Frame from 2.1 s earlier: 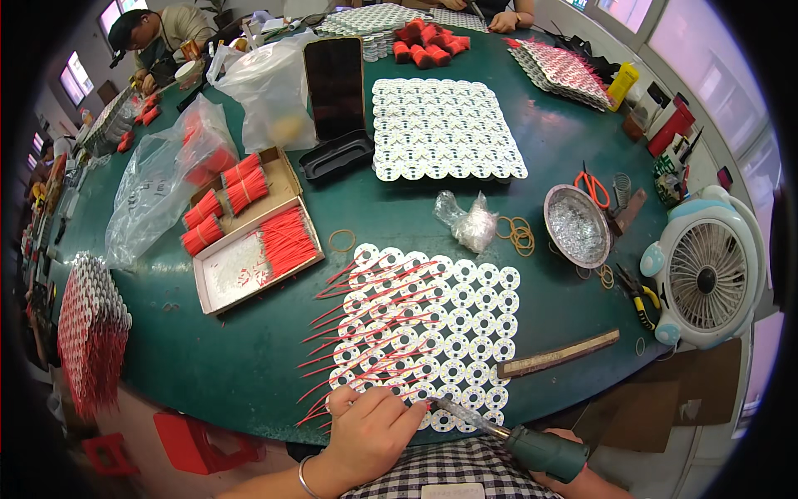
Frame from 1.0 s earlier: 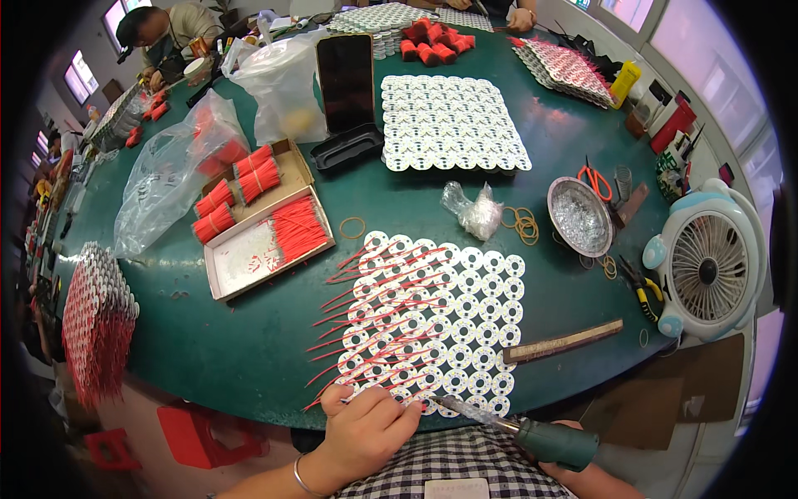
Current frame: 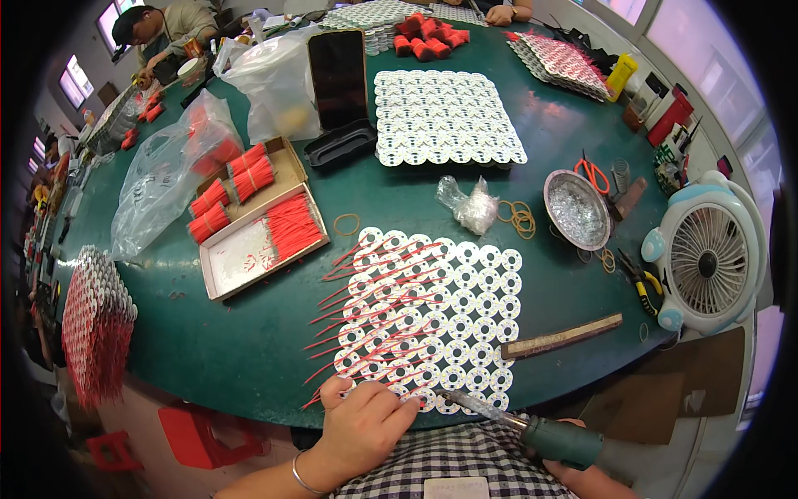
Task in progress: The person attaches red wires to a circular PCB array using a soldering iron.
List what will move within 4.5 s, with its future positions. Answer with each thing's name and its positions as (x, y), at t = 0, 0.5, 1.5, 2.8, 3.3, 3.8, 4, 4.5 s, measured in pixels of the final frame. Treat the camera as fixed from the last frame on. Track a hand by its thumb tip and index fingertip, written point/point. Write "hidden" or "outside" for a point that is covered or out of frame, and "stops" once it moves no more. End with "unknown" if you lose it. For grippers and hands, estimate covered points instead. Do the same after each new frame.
green soldering gun: (550, 438) (540, 443) (609, 342) (555, 314) (584, 312) (568, 320) (563, 324) (558, 328)
small bunch of red wires: (404, 395) (407, 401) (351, 354) (454, 265) stops
left hand: (404, 413)/(412, 406) (404, 418)/(414, 409) (355, 361)/(359, 358) (440, 274)/(453, 269) (442, 275)/(453, 268) (452, 280)/(457, 274) stops
right hand: (534, 455)/(531, 446) (529, 458)/(530, 448) (624, 364)/(585, 354) (556, 341)/(556, 314) (569, 340)/(565, 319) (566, 342)/(564, 322) (561, 348)/(557, 330) (555, 342)/(557, 320)

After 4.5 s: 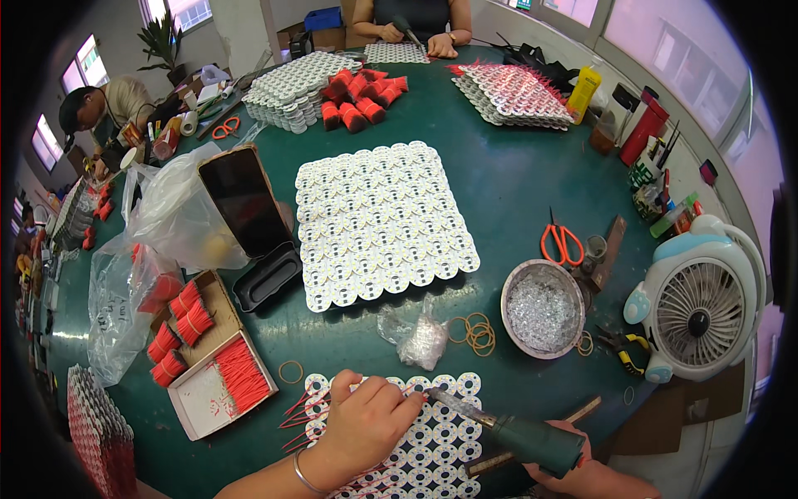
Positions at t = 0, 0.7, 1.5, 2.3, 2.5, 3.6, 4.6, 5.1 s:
green soldering gun: (524, 438) (524, 457) (537, 456) (524, 463) (521, 463) (513, 473) (523, 477) (520, 480)
small bunch of red wires: (411, 393) (405, 407) (408, 409) (412, 415) (411, 415) (403, 428) (411, 435) (409, 435)
left hand: (410, 407)/(415, 404) (403, 426)/(410, 420) (403, 426)/(409, 418) (410, 432)/(416, 425) (409, 431)/(416, 425) (402, 445)/(408, 436) (408, 452)/(416, 443) (408, 452)/(416, 442)
right hand: (521, 451)/(522, 431) (508, 480)/(515, 456) (515, 480)/(519, 453) (511, 487)/(530, 454) (507, 488)/(529, 454) (501, 498)/(520, 468) outside/(523, 474) outside/(520, 471)

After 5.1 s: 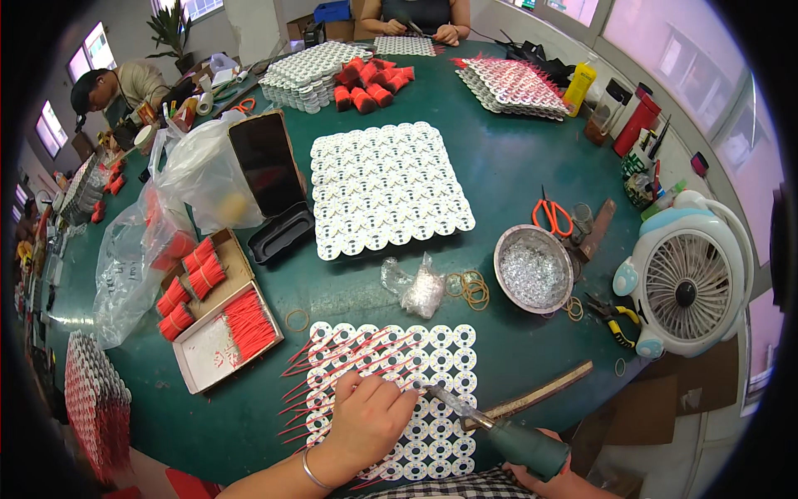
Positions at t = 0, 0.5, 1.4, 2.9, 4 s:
green soldering gun: (515, 442) (526, 449) (541, 446) (564, 393) (530, 469)
left hand: (405, 407)/(413, 397) (398, 420)/(406, 414) (401, 420)/(403, 414) (236, 331)/(234, 315) (405, 433)/(415, 426)
right hand: (503, 466)/(515, 432) (507, 469)/(514, 443) (540, 441)/(513, 434) (562, 422)/(548, 388) (523, 483)/(518, 450)

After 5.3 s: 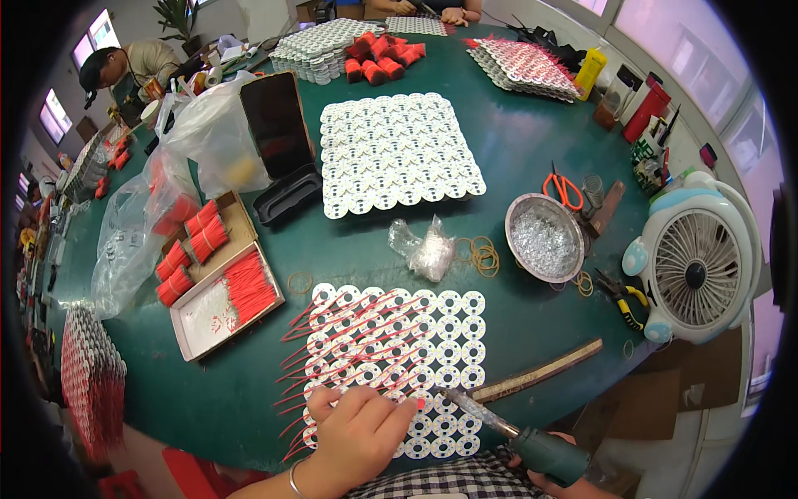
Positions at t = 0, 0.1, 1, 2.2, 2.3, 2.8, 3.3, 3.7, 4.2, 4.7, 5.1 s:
green soldering gun: (539, 450) (538, 451) (535, 455) (548, 449) (546, 453) (531, 464) (519, 466) (548, 467) (529, 468) (531, 468) (546, 470)
small bunch of red wires: (405, 399) (404, 405) (403, 401) (407, 407) (407, 415) (399, 422) (402, 420) (403, 424) (407, 428) (405, 426) (402, 439)
left hand: (401, 415)/(410, 405) (401, 422)/(410, 412) (402, 419)/(410, 410) (410, 422)/(411, 417) (407, 426)/(409, 422) (399, 439)/(406, 431) (401, 438)/(405, 428) (402, 442)/(407, 432) (408, 443)/(412, 435) (406, 442)/(412, 435) (402, 454)/(409, 447)

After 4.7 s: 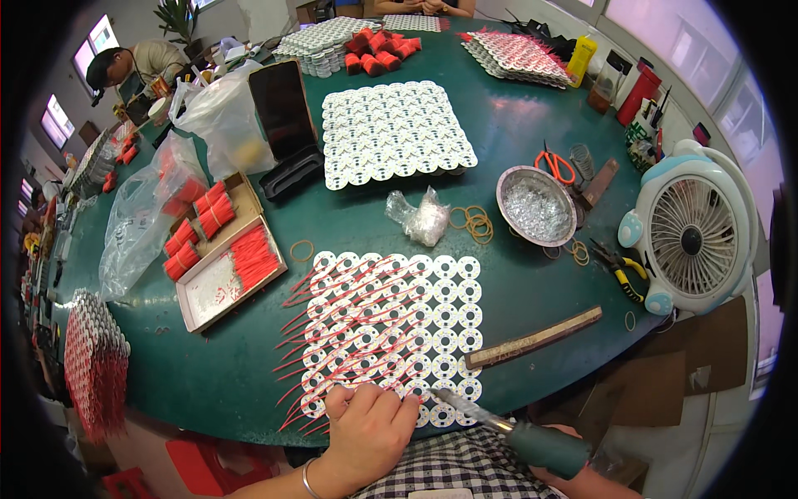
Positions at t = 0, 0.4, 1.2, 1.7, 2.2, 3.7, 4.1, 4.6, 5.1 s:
green soldering gun: (536, 444) (552, 446) (523, 458) (538, 453) (525, 465) (529, 439) (588, 382) (590, 333) (558, 311)
small bunch of red wires: (405, 394) (402, 407) (400, 407) (408, 417) (407, 415) (413, 375) (400, 365) (431, 289) (434, 275)
left hand: (406, 412)/(412, 404) (402, 423)/(409, 415) (402, 426)/(405, 416) (408, 433)/(414, 425) (405, 429)/(413, 426) (408, 395)/(418, 384) (401, 377)/(410, 365) (423, 298)/(426, 292) (426, 286)/(433, 281)
right hand: (521, 460)/(522, 440) (538, 467)/(528, 445) (514, 469)/(515, 452) (527, 471)/(523, 454) (518, 478)/(515, 453) (527, 442)/(524, 425) (585, 408)/(554, 387) (576, 347)/(577, 322) (559, 337)/(558, 309)

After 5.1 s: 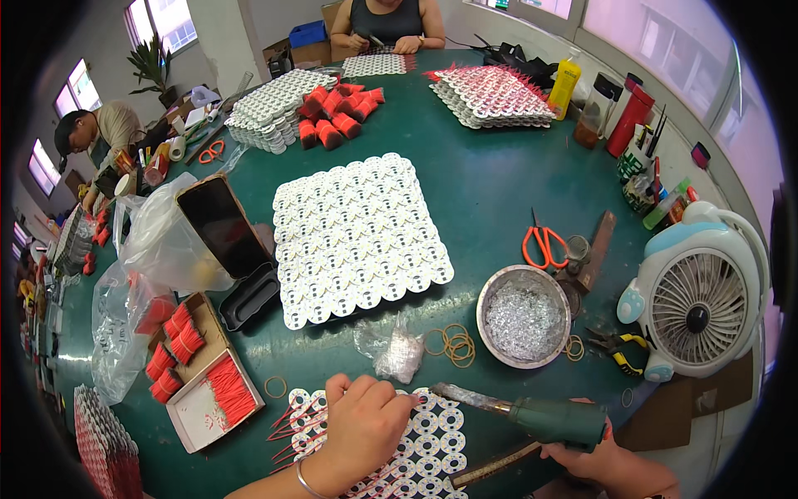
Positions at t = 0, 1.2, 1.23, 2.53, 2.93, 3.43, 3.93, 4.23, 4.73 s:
green soldering gun: (544, 419) (552, 426) (549, 427) (559, 439) (549, 454) (531, 457) (534, 464) (546, 464) (534, 466)
small bunch of red wires: (411, 398) (415, 404) (416, 404) (407, 405) (406, 422) (409, 421) (409, 418) (412, 425) (417, 426)
left hand: (404, 409)/(411, 406) (413, 419)/(419, 412) (414, 420)/(421, 414) (406, 424)/(409, 418) (402, 438)/(410, 431) (406, 433)/(411, 431) (408, 431)/(413, 430) (412, 439)/(419, 435) (416, 441)/(421, 436)
right hand: (544, 444)/(545, 416) (548, 447)/(543, 432) (547, 449)/(542, 434) (547, 457)/(543, 442) (539, 470)/(535, 456) (527, 475)/(524, 457) (531, 483)/(529, 464) (533, 485)/(546, 447) (523, 490)/(541, 453)

